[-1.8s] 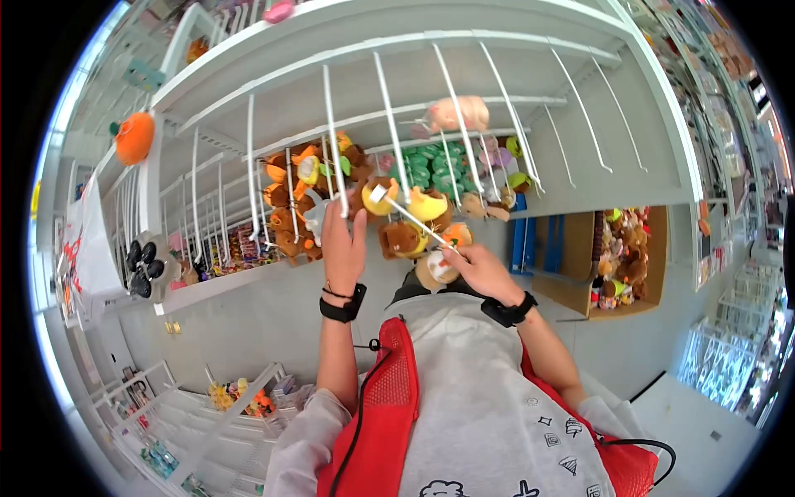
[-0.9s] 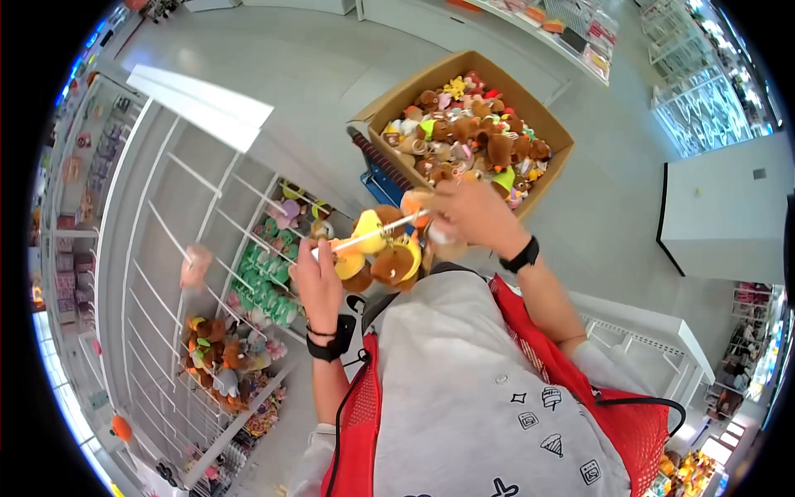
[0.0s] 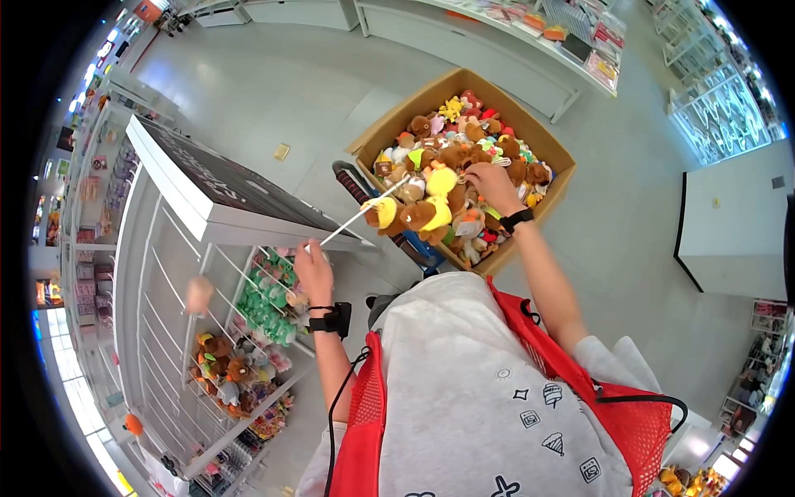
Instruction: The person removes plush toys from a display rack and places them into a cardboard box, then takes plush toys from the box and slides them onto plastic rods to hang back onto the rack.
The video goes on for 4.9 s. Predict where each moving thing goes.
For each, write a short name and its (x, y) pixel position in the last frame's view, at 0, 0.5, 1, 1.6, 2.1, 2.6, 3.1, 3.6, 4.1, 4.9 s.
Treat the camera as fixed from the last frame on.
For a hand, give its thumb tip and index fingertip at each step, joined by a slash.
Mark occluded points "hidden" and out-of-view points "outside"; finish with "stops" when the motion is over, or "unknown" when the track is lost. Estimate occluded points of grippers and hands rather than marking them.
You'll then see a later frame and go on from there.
white display rod: (360, 212) (349, 207) (353, 229) (361, 229) (368, 230) (345, 301) (293, 347) (201, 353) (201, 344) (213, 350)
white display rod: (207, 372) (207, 372) (207, 372) (207, 372) (207, 372) (207, 372) (207, 372) (207, 372) (200, 367) (210, 399)
brown plush with banana: (445, 185) (484, 181) (445, 178) (441, 180) hidden hidden hidden hidden hidden hidden
brown plush in yellow tiger hood: (426, 216) (372, 175) (400, 202) (405, 182) (405, 182) (405, 182) hidden hidden hidden hidden
brown plush in yellow hood: (384, 215) (370, 215) (357, 219) (393, 226) (434, 207) hidden hidden hidden hidden hidden
brown capybara plush with tiny orange: hidden hidden hidden hidden hidden hidden hidden hidden (216, 377) (222, 414)
brown plush pair with green leaves: (210, 361) (210, 361) (210, 361) (210, 361) (210, 361) (210, 361) (210, 361) (210, 361) (208, 362) (216, 391)
brown plush in yellow duck hood: hidden hidden hidden hidden hidden hidden hidden hidden (191, 361) (194, 382)
left hand: (313, 235)/(312, 240) (306, 242)/(309, 247) (317, 264)/(320, 263) (327, 259)/(327, 261) (326, 255)/(323, 256) (311, 308)/(308, 308) (289, 398)/(294, 398) (212, 408)/(218, 406) (209, 379)/(217, 381) (221, 420)/(231, 424)
right hand: (469, 174)/(469, 171) (491, 164)/(494, 163) (445, 154)/(442, 146) (458, 151)/(456, 141) (450, 186)/(446, 181) (379, 286)/(387, 281) (313, 343)/(321, 338) (212, 367)/(218, 363) (214, 364)/(215, 361) (224, 392)/(222, 387)

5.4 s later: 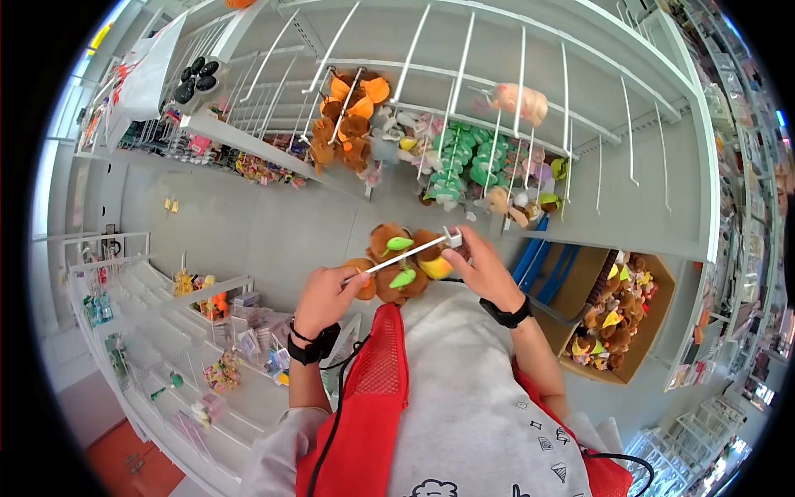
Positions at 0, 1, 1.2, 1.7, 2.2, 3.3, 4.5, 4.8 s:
white display rod: (404, 255) (642, 383) (645, 401) (662, 391) (660, 391) (661, 389) (638, 386) (629, 379)
brown capybara plush with tiny orange: (360, 278) (664, 333) (675, 351) hidden hidden hidden hidden hidden
brown plush pair with green leaves: (396, 262) (631, 391) (631, 408) (654, 391) (659, 367) (664, 339) (663, 332) (663, 332)
brown plush in yellow duck hood: (432, 257) (618, 416) (614, 426) (638, 405) (642, 401) (655, 380) (649, 345) (644, 340)
left hand: (366, 271)/(356, 281) (673, 331)/(674, 329) (693, 337)/(691, 337) (651, 398)/(654, 405) (666, 365)/(667, 367) (676, 337)/(678, 338) (647, 346)/(647, 347) (632, 348)/(628, 342)
right hand: (445, 249)/(450, 235) (625, 421)/(615, 424) (622, 435)/(613, 434) (643, 417)/(632, 412) (642, 413)/(633, 408) (637, 413)/(629, 407) (621, 408)/(607, 410) (617, 403)/(610, 406)

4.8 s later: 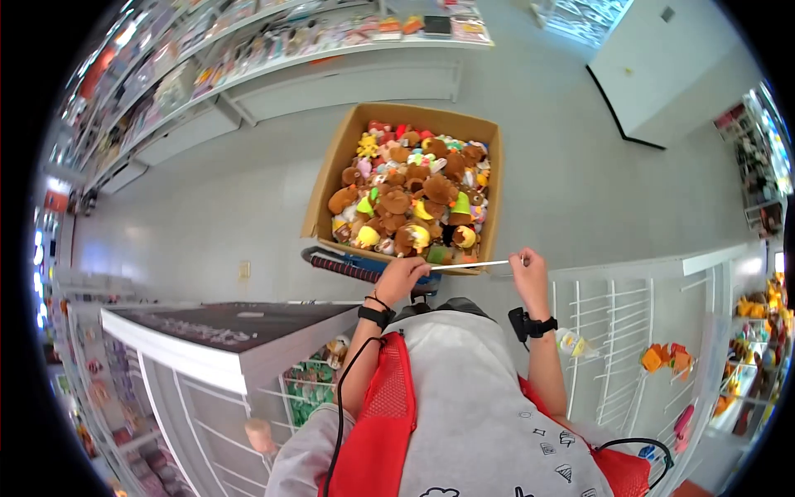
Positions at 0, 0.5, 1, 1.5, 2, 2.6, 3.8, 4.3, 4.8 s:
white display rod: (470, 265) (417, 380) outside (296, 496) (303, 493) (303, 493) hidden hidden hidden
white display rod: hidden hidden outside outside outside outside (452, 486) (527, 333) (492, 170)
brown capybara plush: hidden hidden outside outside outside outside outside (491, 326) (433, 119)
brown plush in orange hood: hidden hidden hidden outside outside outside (428, 457) (505, 319) (472, 175)
orange-hooded plush pair: hidden (304, 488) (304, 488) (304, 488) (304, 488) outside (460, 415) (541, 332) (506, 206)
left hand: (427, 266)/(423, 268) (406, 407)/(409, 408) outside (320, 494)/(322, 491) outside/(337, 496) outside outside (482, 321)/(483, 315) (441, 118)/(449, 104)
right hand: (512, 252)/(517, 262) (435, 323)/(440, 322) (393, 411)/(398, 408) (361, 479)/(366, 476) outside/(361, 496) outside (484, 452)/(489, 450) (566, 334)/(565, 335) (535, 199)/(532, 197)

